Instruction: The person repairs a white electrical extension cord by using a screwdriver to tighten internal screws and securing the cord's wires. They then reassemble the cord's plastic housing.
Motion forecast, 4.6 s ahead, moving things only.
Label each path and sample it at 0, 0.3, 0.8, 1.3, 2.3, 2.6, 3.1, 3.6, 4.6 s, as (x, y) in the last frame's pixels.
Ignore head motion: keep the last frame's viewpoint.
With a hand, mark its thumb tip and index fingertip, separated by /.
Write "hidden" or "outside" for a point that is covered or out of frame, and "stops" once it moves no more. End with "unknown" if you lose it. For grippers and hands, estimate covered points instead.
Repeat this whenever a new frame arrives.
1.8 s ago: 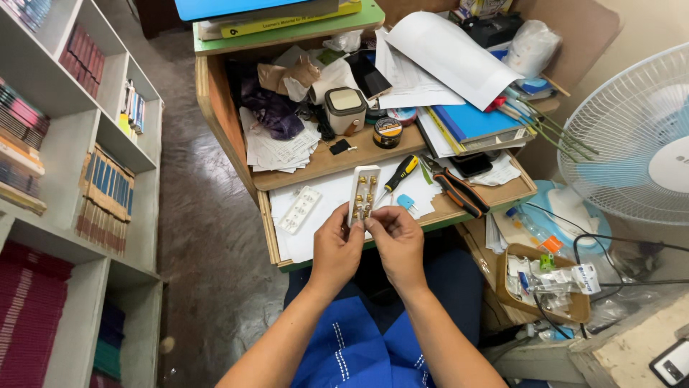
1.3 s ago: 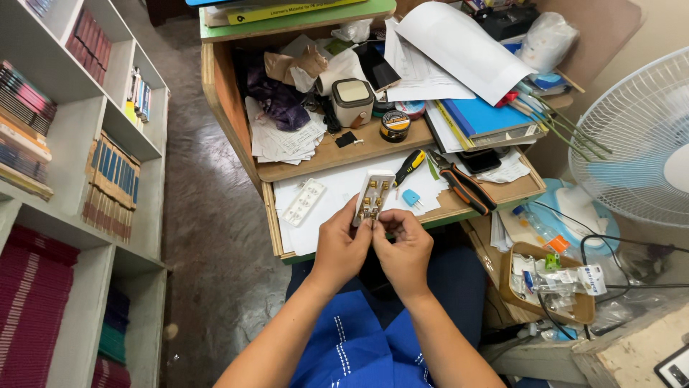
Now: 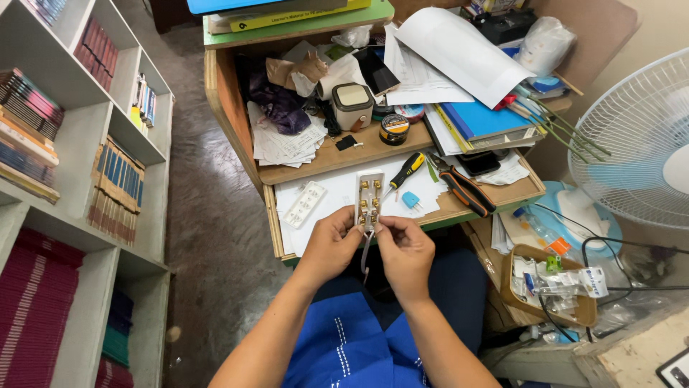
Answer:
white extension socket housing with cord: (369, 203) (371, 205) (368, 206) (365, 204) (368, 209) (371, 207) (363, 206) (365, 201) (354, 188)
left hand: (362, 226)/(373, 206) (361, 228)/(370, 211) (368, 232)/(373, 215) (363, 231)/(366, 214) (363, 230)/(365, 216) (362, 230)/(364, 214) (367, 234)/(369, 218) (359, 219)/(368, 208) (367, 199)/(366, 197)
right hand: (378, 225)/(381, 220) (375, 223)/(385, 214) (373, 227)/(382, 215) (373, 228)/(375, 220) (370, 219)/(374, 217) (373, 215)/(371, 217) (374, 218)/(374, 218) (413, 182)/(409, 173) (389, 156)/(398, 152)

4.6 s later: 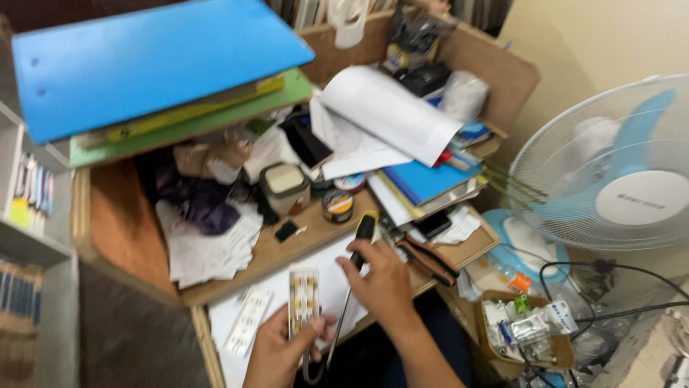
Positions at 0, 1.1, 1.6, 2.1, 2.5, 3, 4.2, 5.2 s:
white extension socket housing with cord: (305, 304) (263, 322) (259, 321) (253, 322) (261, 331) (271, 348) (267, 313) (275, 324)
yellow and black screwdriver: (356, 264) (403, 334) (400, 338) (395, 344) (402, 305) (409, 307) (411, 381) outside
left hand: (322, 318)/(321, 309) (282, 343)/(280, 335) (277, 340)/(272, 335) (274, 342)/(270, 330) (291, 356)/(282, 336) (309, 365)/(294, 347) (278, 343)/(286, 323) (279, 349)/(289, 332)
right hand: (339, 259)/(348, 252) (385, 342)/(508, 321) (384, 345)/(506, 337) (381, 351)/(501, 342) (410, 310)/(481, 270) (424, 317)/(473, 259) (383, 370)/outside outside

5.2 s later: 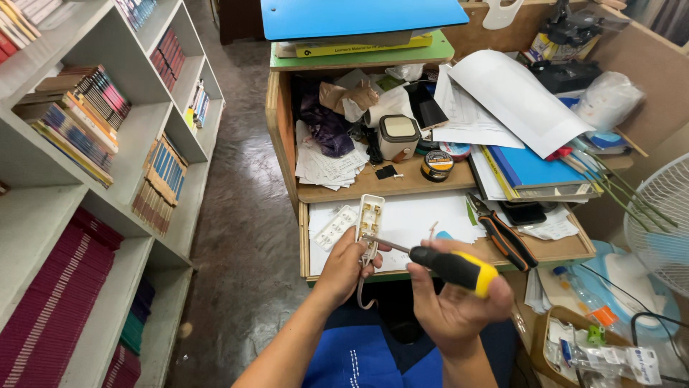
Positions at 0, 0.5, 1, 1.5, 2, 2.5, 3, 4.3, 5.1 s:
yellow and black screwdriver: (433, 260) (432, 254) (421, 258) (423, 252) (412, 254) (416, 247) (414, 250) (423, 259) (429, 269)
left hand: (366, 244)/(376, 236) (365, 242)/(378, 237) (362, 245)/(375, 234) (362, 243)/(374, 233) (353, 232)/(365, 237) stops
right hand: (415, 267)/(489, 278) (420, 264)/(485, 261) (404, 263)/(469, 266) (413, 264)/(467, 262) (396, 261)/(447, 264) (407, 259)/(463, 250) (401, 260)/(460, 250) (409, 262)/(469, 266) (414, 271)/(475, 282)

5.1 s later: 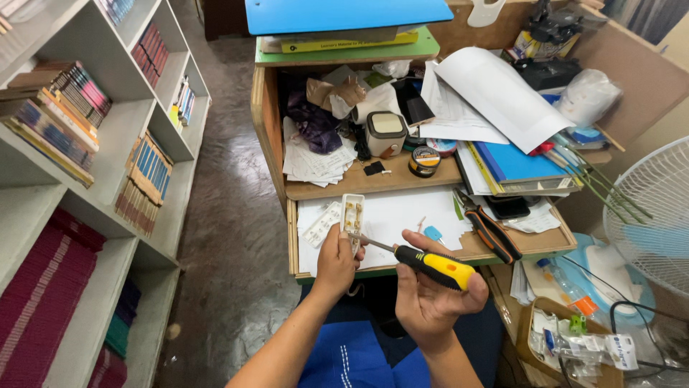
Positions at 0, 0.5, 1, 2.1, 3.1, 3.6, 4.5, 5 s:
white extension socket housing with cord: (352, 222) (356, 222) (358, 223) (363, 217) (350, 220) (372, 215) (369, 216) (360, 210)
yellow and black screwdriver: (419, 261) (420, 260) (424, 262) (447, 268) (446, 264) (495, 275) (491, 240) (456, 226)
left hand: (344, 231)/(358, 237) (348, 231)/(360, 238) (350, 233)/(363, 237) (355, 228)/(370, 233) (344, 232)/(356, 236) (367, 229)/(379, 224) (359, 220)/(377, 214) (345, 218)/(374, 213)
right hand: (404, 264)/(464, 272) (404, 266)/(463, 274) (403, 259)/(468, 279) (425, 268)/(502, 291) (422, 265)/(489, 280) (469, 286)/(547, 305) (481, 248)/(509, 271) (452, 233)/(462, 236)

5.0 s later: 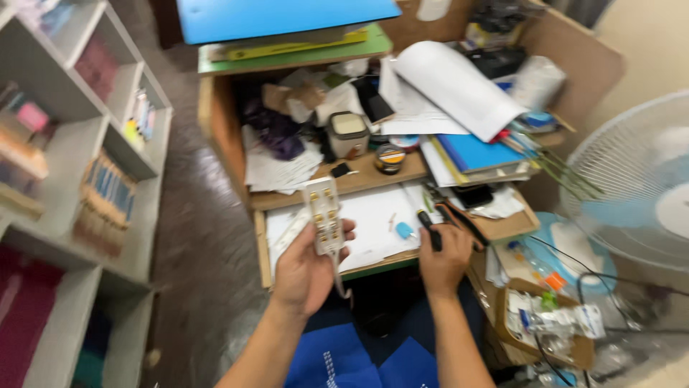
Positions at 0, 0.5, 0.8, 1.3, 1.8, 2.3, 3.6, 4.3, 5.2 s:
left hand: (311, 226)/(340, 218) (322, 238)/(340, 219) (337, 258)/(344, 222) (341, 259)/(349, 228) (342, 256)/(351, 232) (341, 256)/(348, 231) (334, 242)/(346, 221) (338, 241)/(350, 225) (336, 238)/(344, 219)
right hand: (422, 228)/(432, 230) (351, 265)/(356, 245) (352, 265)/(343, 253) (354, 268)/(336, 255) (356, 269)/(359, 257) (354, 269)/(352, 253) (348, 250)/(352, 247) (351, 243)/(354, 245) (349, 251)/(353, 246)

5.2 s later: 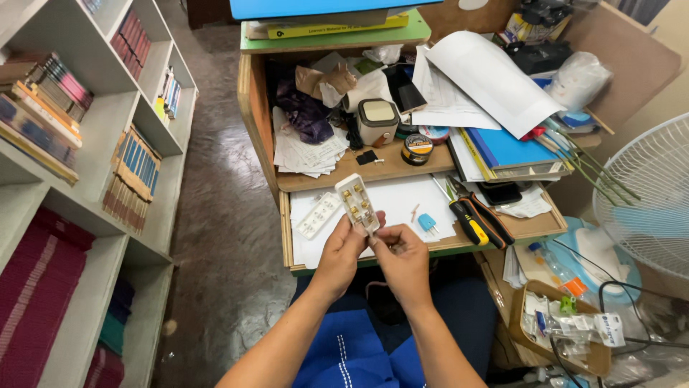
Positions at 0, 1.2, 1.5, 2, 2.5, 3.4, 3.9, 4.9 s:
white extension socket housing with cord: (357, 206) (362, 216) (366, 219) (365, 217) (369, 220) (368, 225) (367, 225) (340, 203)
left hand: (361, 224)/(369, 206) (376, 242)/(374, 231) (381, 245)/(382, 231) (371, 243)/(373, 235) (374, 247)/(375, 240) (375, 251)/(376, 243) (374, 251)/(375, 241) (361, 226)/(357, 215)
right hand: (371, 239)/(376, 233) (382, 232)/(383, 222) (379, 234)/(380, 222) (378, 233)/(379, 231) (364, 237)/(381, 201) (374, 238)/(377, 216) (373, 240)/(371, 219) (359, 241)/(359, 216)

